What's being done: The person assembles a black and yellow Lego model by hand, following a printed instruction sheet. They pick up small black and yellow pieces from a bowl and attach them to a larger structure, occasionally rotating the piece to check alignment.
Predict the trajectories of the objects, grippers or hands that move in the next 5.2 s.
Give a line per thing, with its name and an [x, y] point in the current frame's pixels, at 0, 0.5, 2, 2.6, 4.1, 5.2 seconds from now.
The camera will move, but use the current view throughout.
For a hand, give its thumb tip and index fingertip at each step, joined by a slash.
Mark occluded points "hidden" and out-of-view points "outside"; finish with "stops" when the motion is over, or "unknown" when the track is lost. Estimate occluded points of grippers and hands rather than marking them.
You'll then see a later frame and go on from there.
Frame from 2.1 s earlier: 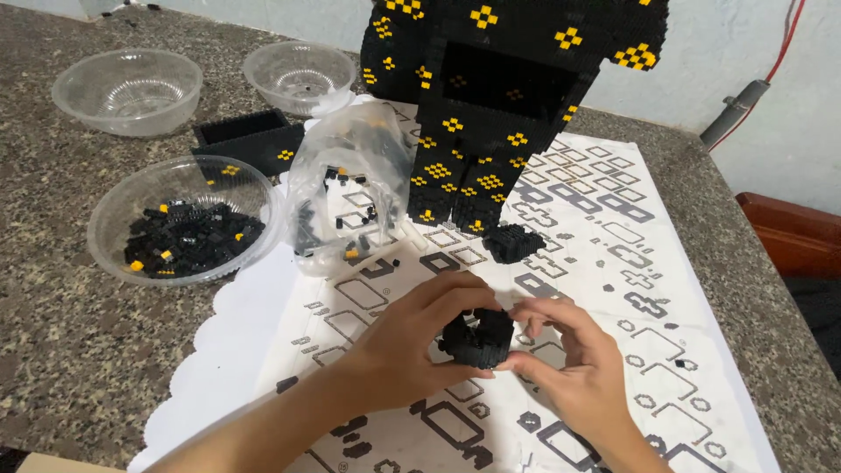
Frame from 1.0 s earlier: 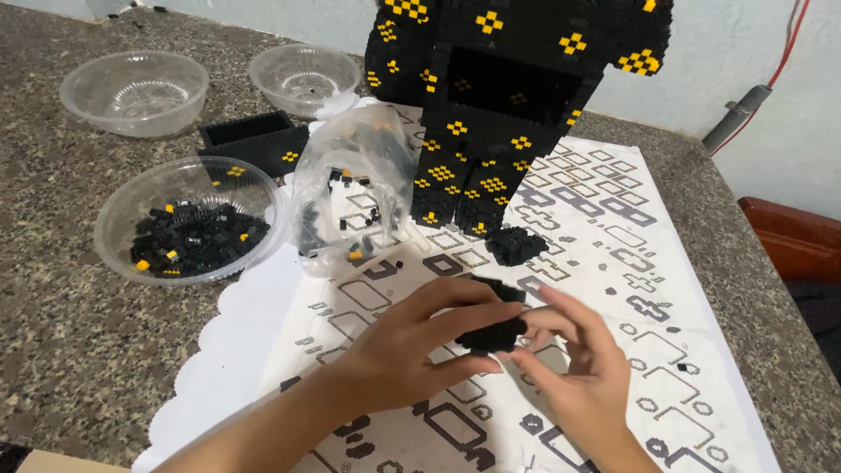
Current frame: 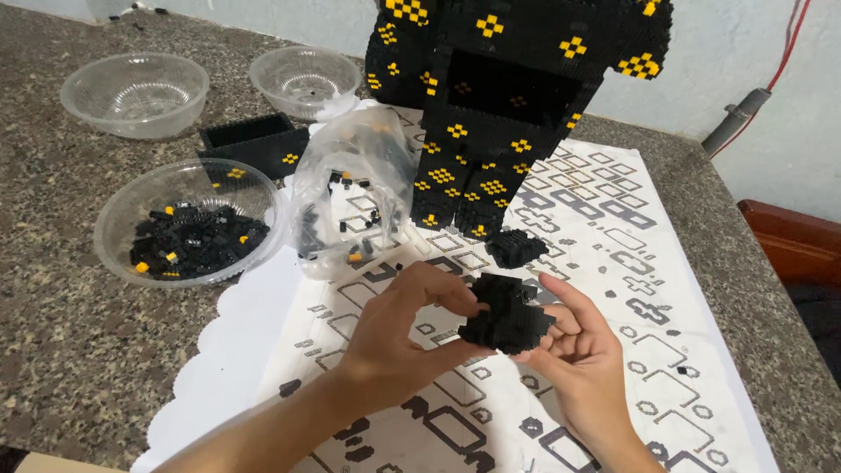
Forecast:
left hand: [485, 345]/[469, 300] [488, 343]/[492, 288] [487, 350]/[503, 306] [486, 351]/[497, 313] [486, 339]/[487, 276] [474, 312]/[491, 281]
right hand: [514, 353]/[543, 280] [518, 345]/[534, 289] [516, 361]/[550, 306] [512, 369]/[568, 310] [501, 363]/[564, 285] [495, 350]/[528, 282]

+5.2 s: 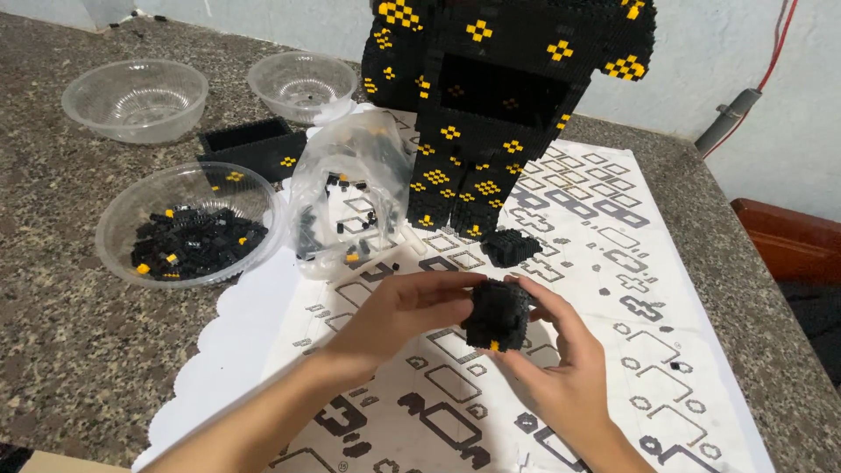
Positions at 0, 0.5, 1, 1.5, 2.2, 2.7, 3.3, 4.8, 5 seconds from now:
black Lego assembly with one yellow brick: [498, 315] [497, 322] [497, 329] [491, 328] [486, 321] [485, 328] [473, 312] stops
left hand: [467, 308]/[484, 279] [467, 296]/[480, 291] [473, 318]/[486, 303] [474, 339]/[501, 316] [475, 340]/[490, 294] [475, 353]/[489, 308] [461, 371]/[493, 269] [447, 340]/[454, 290] [459, 351]/[461, 300]
right hand: [489, 347]/[521, 280] [494, 344]/[507, 296] [500, 335]/[498, 317] [482, 350]/[503, 315] [485, 353]/[514, 305] [480, 366]/[511, 314] [496, 343]/[495, 272] [491, 329]/[477, 270] [489, 324]/[476, 272]

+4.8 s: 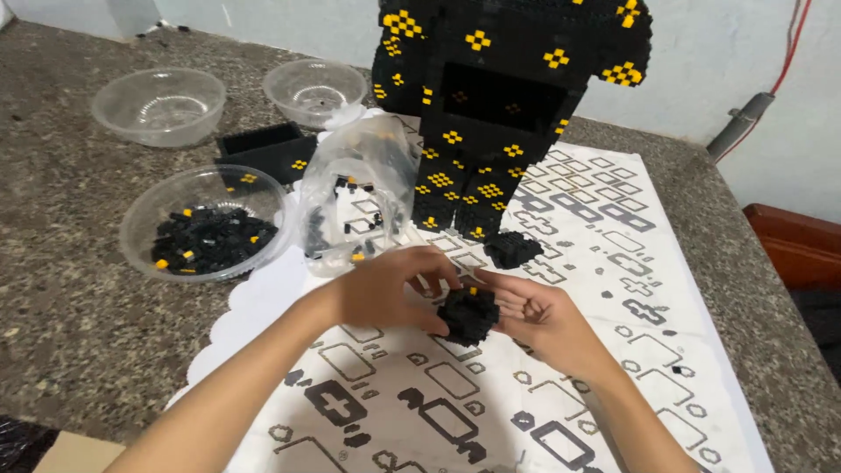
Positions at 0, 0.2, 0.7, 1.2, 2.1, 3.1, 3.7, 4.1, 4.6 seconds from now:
black Lego assembly with one yellow brick: [469, 315] [471, 317] [469, 314] [460, 310] [464, 298] [416, 221] [471, 286] [471, 287] [425, 218]
left hand: [445, 338]/[453, 290] [456, 348]/[460, 299] [449, 335]/[454, 291] [442, 300]/[449, 287] [442, 275]/[449, 270] [418, 244]/[411, 191] [458, 311]/[464, 242] [460, 309]/[460, 254] [418, 247]/[413, 193]
right hand: [490, 329]/[477, 271] [488, 324]/[476, 273] [490, 324]/[476, 277] [486, 312]/[481, 276] [499, 294]/[497, 269] [518, 276]/[499, 256] [508, 292]/[493, 271] [507, 288]/[485, 273] [480, 299]/[475, 279]

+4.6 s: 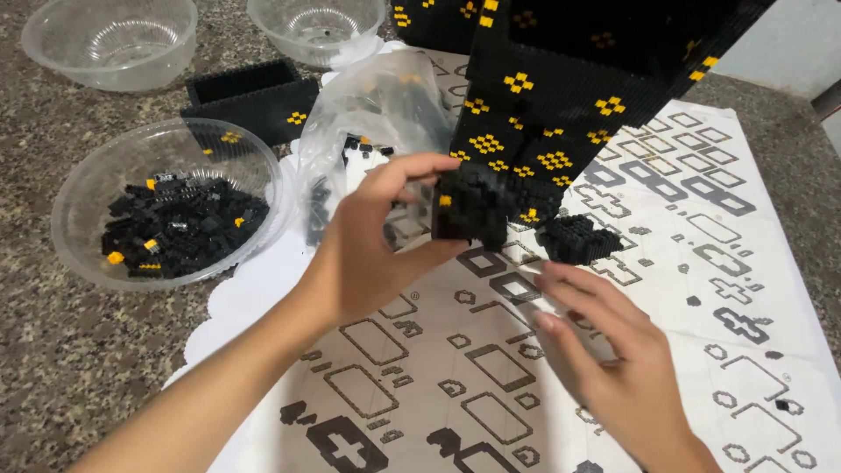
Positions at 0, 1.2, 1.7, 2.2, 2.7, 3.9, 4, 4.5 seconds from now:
black Lego assembly with one yellow brick: [470, 206] [485, 248] [484, 249] [486, 249] [488, 251] [483, 282] [484, 283] [471, 267]
all-black Lego assembly: [578, 239] [578, 239] [578, 239] [578, 239] [578, 239] [585, 254] [587, 255] [604, 275]
left hand: [459, 247]/[454, 169] [471, 279]/[478, 208] [473, 284]/[477, 209] [475, 285]/[478, 208] [476, 287]/[482, 212] [470, 317]/[493, 230] [478, 330]/[493, 234] [466, 309]/[473, 215]
right hand: [541, 320]/[533, 289] [541, 329]/[523, 302] [537, 331]/[518, 306] [538, 330]/[519, 297] [554, 327]/[531, 314] [572, 280]/[616, 248] [577, 276]/[622, 237] [643, 256]/[606, 256]

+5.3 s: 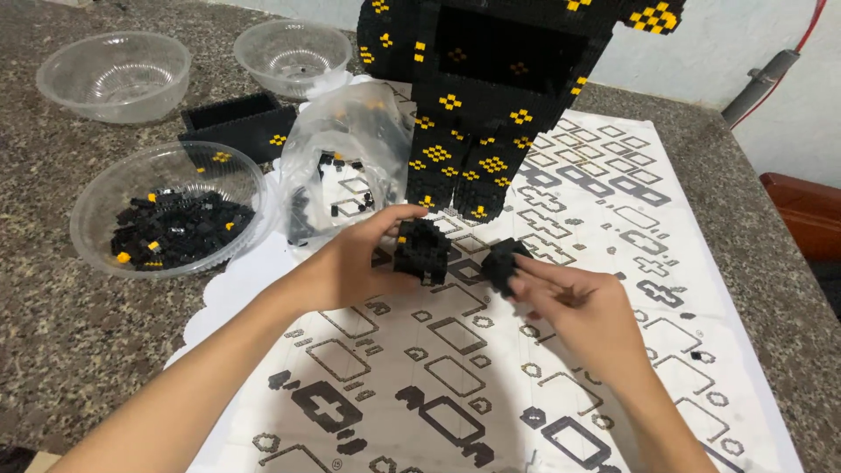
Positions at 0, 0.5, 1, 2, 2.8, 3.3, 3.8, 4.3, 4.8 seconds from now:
black Lego assembly with one yellow brick: [422, 250] [436, 260] [437, 260] [440, 254] [447, 250] [436, 248] [418, 246] stops
left hand: [420, 290]/[427, 215] [436, 296]/[436, 232] [443, 297]/[442, 228] [443, 293]/[436, 213] [445, 290]/[442, 214] [431, 281]/[431, 211] [405, 272]/[421, 207] [355, 220]/[364, 201] [363, 228]/[370, 220]
right hand: [522, 293]/[516, 262] [510, 304]/[506, 263] [509, 300]/[509, 257] [512, 305]/[532, 230] [500, 303]/[512, 245] [503, 298]/[518, 237] [515, 298]/[539, 238] [521, 280]/[538, 234] [518, 281]/[534, 236]

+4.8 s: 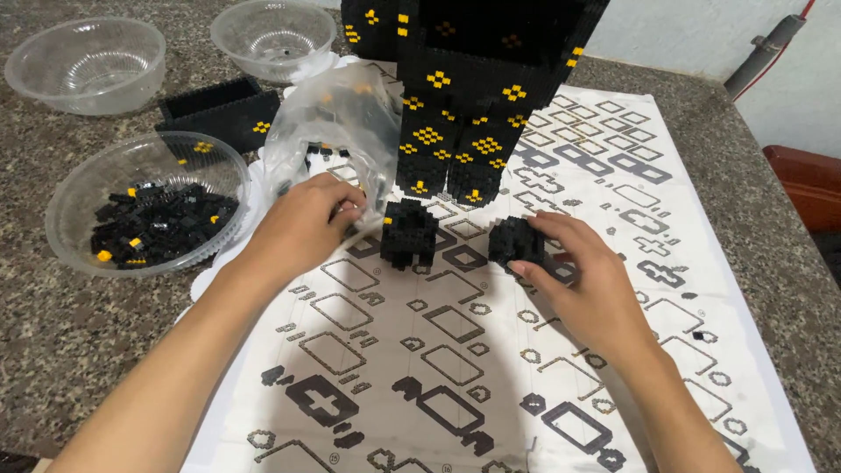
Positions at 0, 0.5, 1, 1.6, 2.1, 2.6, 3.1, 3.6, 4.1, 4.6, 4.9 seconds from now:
left hand: [354, 215]/[361, 207] [329, 232]/[349, 210] [323, 196]/[326, 149] [336, 203]/[338, 157] [320, 190]/[341, 179] [332, 192]/[349, 182] [429, 229]/[446, 222] [473, 298]/[485, 287] [466, 278]/[475, 268] [433, 236]/[447, 226] [375, 197]/[389, 188]
right hand: [515, 265]/[530, 217] [517, 270]/[530, 218] [517, 270]/[528, 217] [515, 267]/[528, 218] [515, 267]/[529, 220] [515, 263]/[532, 216] [516, 276]/[493, 239] [487, 301]/[477, 272] [490, 296]/[471, 265] [511, 267]/[504, 263] [505, 270]/[491, 262]

